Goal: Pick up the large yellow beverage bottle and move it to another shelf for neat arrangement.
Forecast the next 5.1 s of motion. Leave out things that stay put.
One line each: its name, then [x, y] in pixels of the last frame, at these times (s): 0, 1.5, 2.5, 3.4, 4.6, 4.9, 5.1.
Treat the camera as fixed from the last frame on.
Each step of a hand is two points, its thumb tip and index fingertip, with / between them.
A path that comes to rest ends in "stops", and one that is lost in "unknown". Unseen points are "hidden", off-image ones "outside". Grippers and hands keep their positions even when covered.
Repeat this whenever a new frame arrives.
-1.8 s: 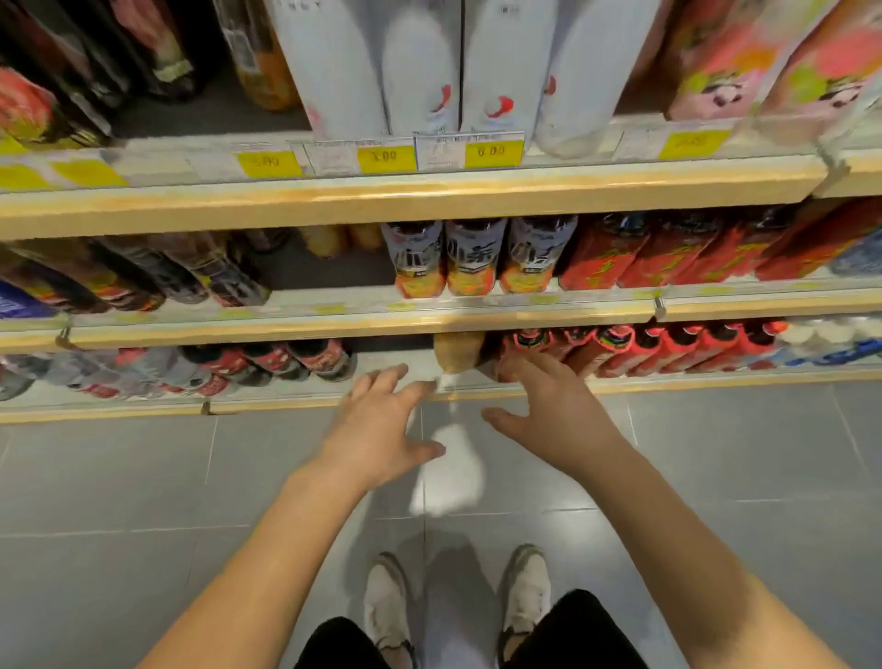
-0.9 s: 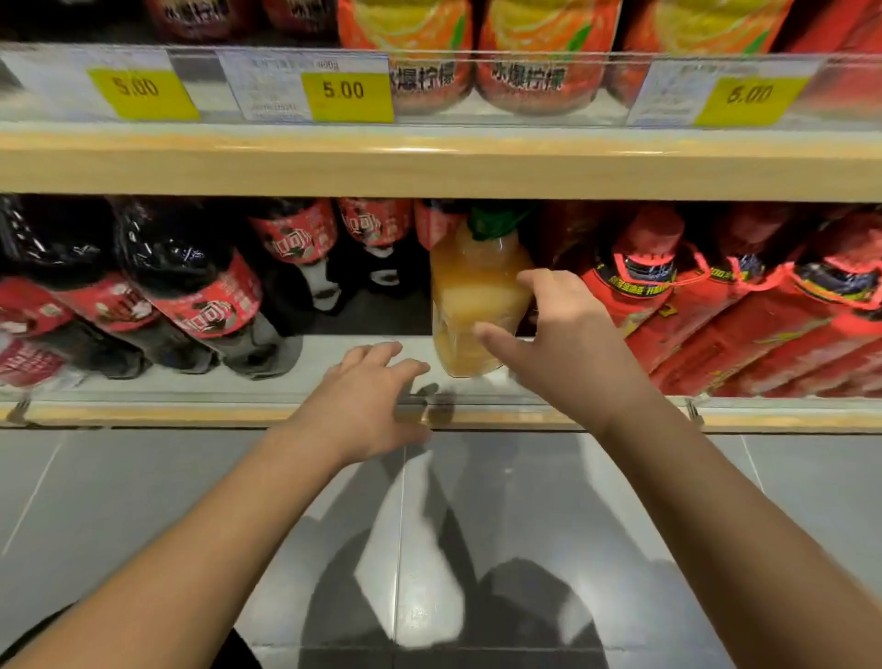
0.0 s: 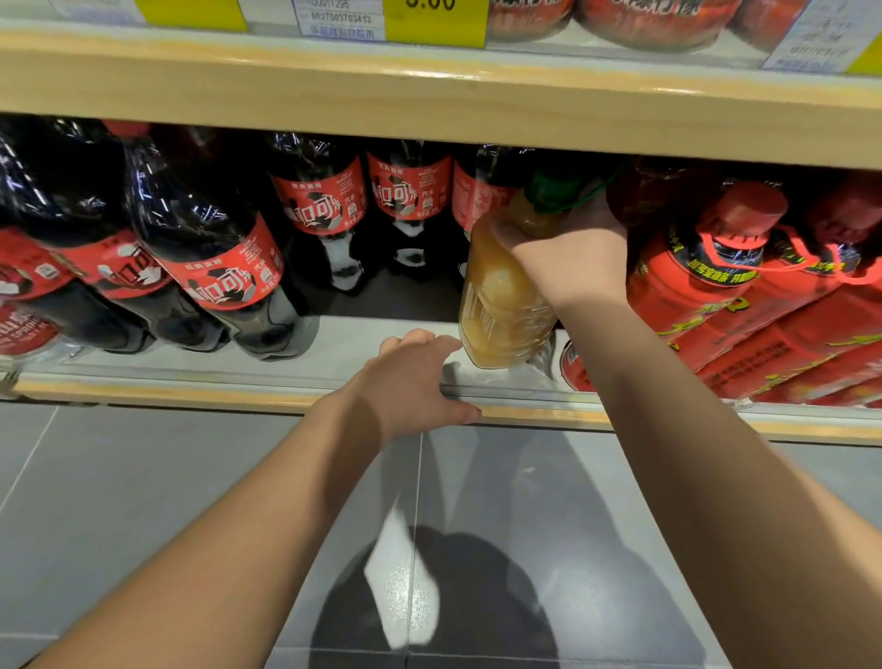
large yellow juice bottle with green cap: [513, 273] [592, 358] hidden hidden hidden hidden hidden
left hand: [479, 409]/[464, 335] [456, 383]/[490, 410] unknown
right hand: [493, 214]/[560, 187] [661, 328]/[693, 253] unknown

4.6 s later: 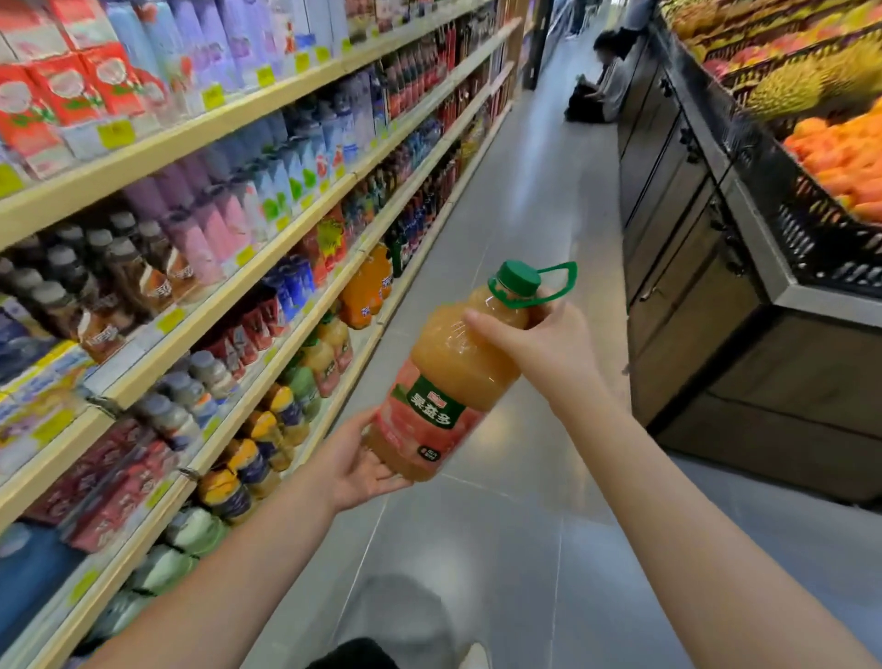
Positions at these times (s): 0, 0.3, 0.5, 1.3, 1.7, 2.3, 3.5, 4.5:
large yellow juice bottle with green cap: [449, 377] [459, 299] [447, 254] [422, 178] [403, 179] [387, 220] [362, 308] [352, 314]
left hand: [392, 408]/[407, 426] [412, 328]/[426, 348] [406, 285]/[421, 301] [399, 215]/[408, 227] [388, 219]/[398, 228] [384, 263]/[390, 258] [355, 330]/[361, 332] [349, 332]/[352, 333]
right hand: [465, 318]/[493, 287] [470, 238]/[487, 221] [456, 198]/[471, 187] [427, 138]/[425, 123] [405, 140]/[397, 134] [388, 196]/[376, 188] [370, 298]/[360, 287] [359, 310]/[351, 297]

